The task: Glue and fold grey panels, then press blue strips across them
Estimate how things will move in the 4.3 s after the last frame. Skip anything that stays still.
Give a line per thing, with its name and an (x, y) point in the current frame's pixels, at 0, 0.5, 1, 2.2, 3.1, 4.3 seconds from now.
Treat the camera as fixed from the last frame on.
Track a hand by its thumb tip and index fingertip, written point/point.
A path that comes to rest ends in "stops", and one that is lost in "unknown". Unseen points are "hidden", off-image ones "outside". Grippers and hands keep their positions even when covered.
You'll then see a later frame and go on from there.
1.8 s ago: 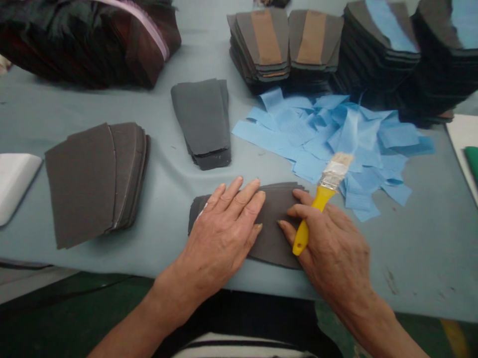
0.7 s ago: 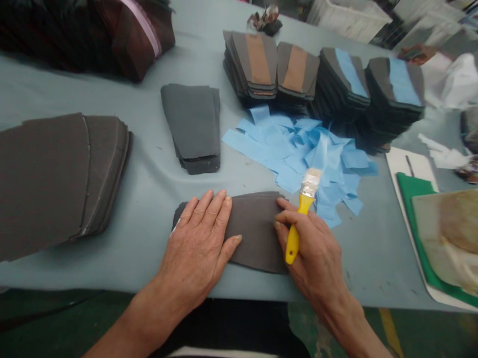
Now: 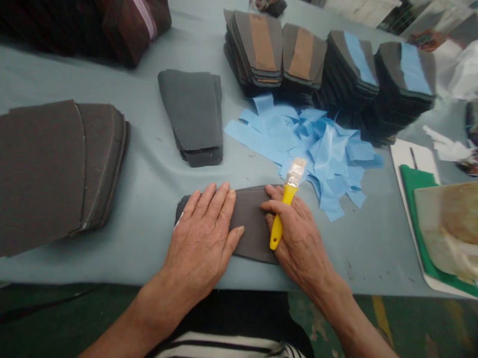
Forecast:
yellow-handled glue brush: (288, 199) (298, 199) (279, 204) (282, 200) (280, 202) (253, 221)
left hand: (239, 225)/(234, 193) (239, 226)/(233, 193) (238, 226)/(234, 194) (259, 260)/(233, 197) (272, 271)/(246, 205) (288, 259)/(261, 206)
right hand: (275, 219)/(260, 210) (277, 217)/(271, 207) (232, 257)/(248, 221) (249, 250)/(255, 217) (252, 253)/(255, 219) (255, 211)/(228, 225)

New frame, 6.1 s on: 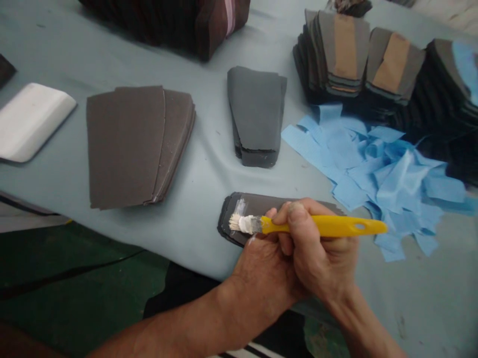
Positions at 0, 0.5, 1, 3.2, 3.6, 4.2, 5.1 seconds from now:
yellow-handled glue brush: (302, 225) (420, 227) (447, 273) (438, 135) (463, 146) outside hidden
light blue fabric strip: hidden hidden hidden hidden (400, 158) outside (438, 255)
left hand: (316, 255)/(318, 222) (327, 273)/(305, 219) (314, 259)/(311, 216) unknown
right hand: (286, 205)/(273, 227) (463, 198)/(419, 222) outside/(418, 264) (386, 142)/(396, 143) (413, 152)/(425, 143) outside outside

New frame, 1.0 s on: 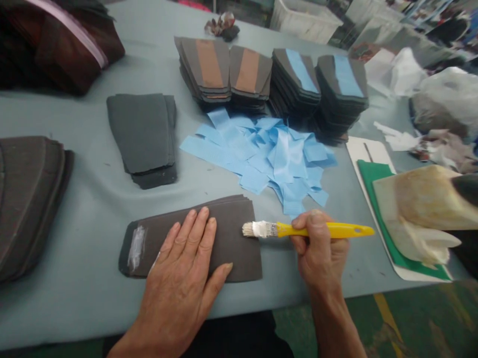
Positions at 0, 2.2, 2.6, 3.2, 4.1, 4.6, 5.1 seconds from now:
yellow-handled glue brush: (302, 230) (284, 123) (310, 124) (382, 77) (276, 192) (316, 288) (203, 238)
light blue fabric strip: hidden hidden (284, 142) (310, 104) (204, 242) (194, 276) (176, 275)
right hand: (311, 208)/(293, 229) (256, 137)/(268, 134) (288, 136)/(293, 128) (336, 88)/(346, 83) (226, 211)/(247, 209) (245, 298)/(257, 312) (171, 267)/(190, 256)

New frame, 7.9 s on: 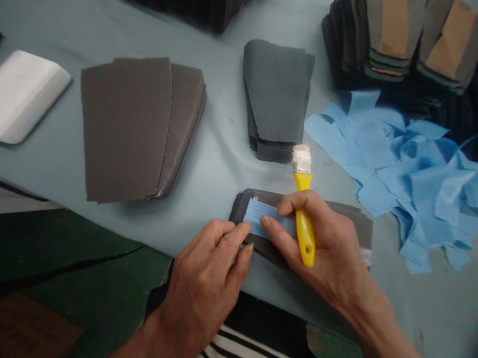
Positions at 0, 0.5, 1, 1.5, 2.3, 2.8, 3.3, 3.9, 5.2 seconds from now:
yellow-handled glue brush: (304, 199) (293, 191) (292, 190) (292, 191) (293, 190) (293, 190) (294, 189) (293, 188) (296, 185)
light blue fabric strip: (290, 228) (300, 241) (302, 242) (302, 241) (303, 242) (302, 243) (303, 242) (301, 243) (310, 246)
left hand: (244, 244)/(251, 226) (246, 244)/(252, 227) (245, 245)/(252, 229) (239, 243)/(248, 233) (239, 249)/(254, 233) (244, 246)/(255, 225) (244, 246)/(254, 225) (244, 247)/(254, 226) (245, 217)/(253, 202)
right hand: (269, 217)/(281, 218) (264, 210)/(268, 214) (266, 209)/(267, 213) (268, 209)/(267, 212) (266, 208)/(268, 211) (265, 208)/(269, 211) (264, 209)/(269, 214) (263, 206)/(269, 210) (263, 205)/(267, 198)

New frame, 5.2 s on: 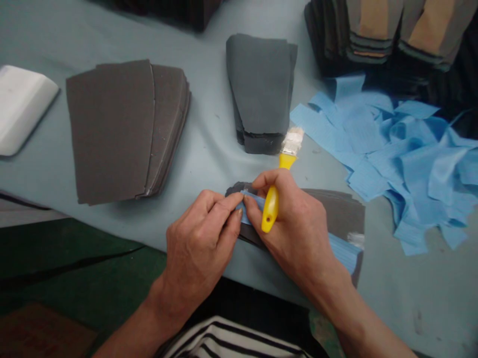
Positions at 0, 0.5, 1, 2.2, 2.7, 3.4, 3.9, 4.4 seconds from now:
yellow-handled glue brush: (282, 175) (281, 176) (273, 174) (418, 223) (415, 222) (422, 227) (457, 202) (387, 179)
light blue fabric strip: (297, 233) (298, 230) (303, 232) (300, 218) (300, 219) (300, 220) (309, 223) (296, 220)
left hand: (234, 210)/(242, 196) (234, 211)/(244, 194) (235, 209)/(243, 190) (241, 208)/(240, 185) (241, 208)/(240, 185) (241, 207)/(240, 186) (240, 209)/(243, 188) (240, 210)/(243, 189)
right hand: (252, 198)/(254, 190) (256, 204)/(253, 189) (257, 209)/(245, 186) (369, 228)/(378, 228) (367, 228)/(376, 226) (371, 230)/(383, 231) (368, 212)/(372, 216) (335, 195)/(335, 192)

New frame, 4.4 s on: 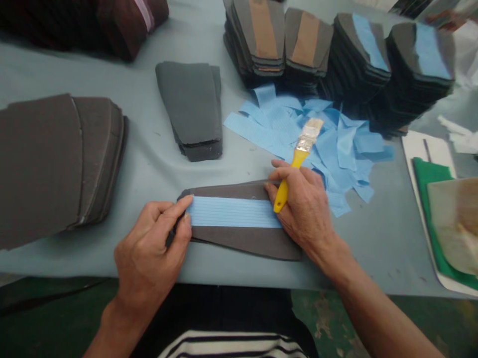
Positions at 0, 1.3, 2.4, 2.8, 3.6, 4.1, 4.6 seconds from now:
yellow-handled glue brush: (297, 163) (287, 206) (293, 206) (355, 209) (295, 220) (285, 217) (293, 221)
light blue fabric strip: (240, 213) (245, 214) (244, 213) (248, 213) (254, 210) (249, 210) (242, 217)
left hand: (187, 216)/(191, 197) (187, 219)/(190, 196) (249, 243)/(218, 190) (240, 229)/(223, 187) (239, 203)/(241, 180) (234, 197)/(235, 183) (243, 203)/(238, 193)
right hand: (270, 184)/(268, 182) (269, 221)/(264, 227) (271, 222)/(266, 228) (311, 221)/(314, 224) (274, 226)/(271, 236) (272, 227)/(268, 233) (277, 227)/(271, 237)

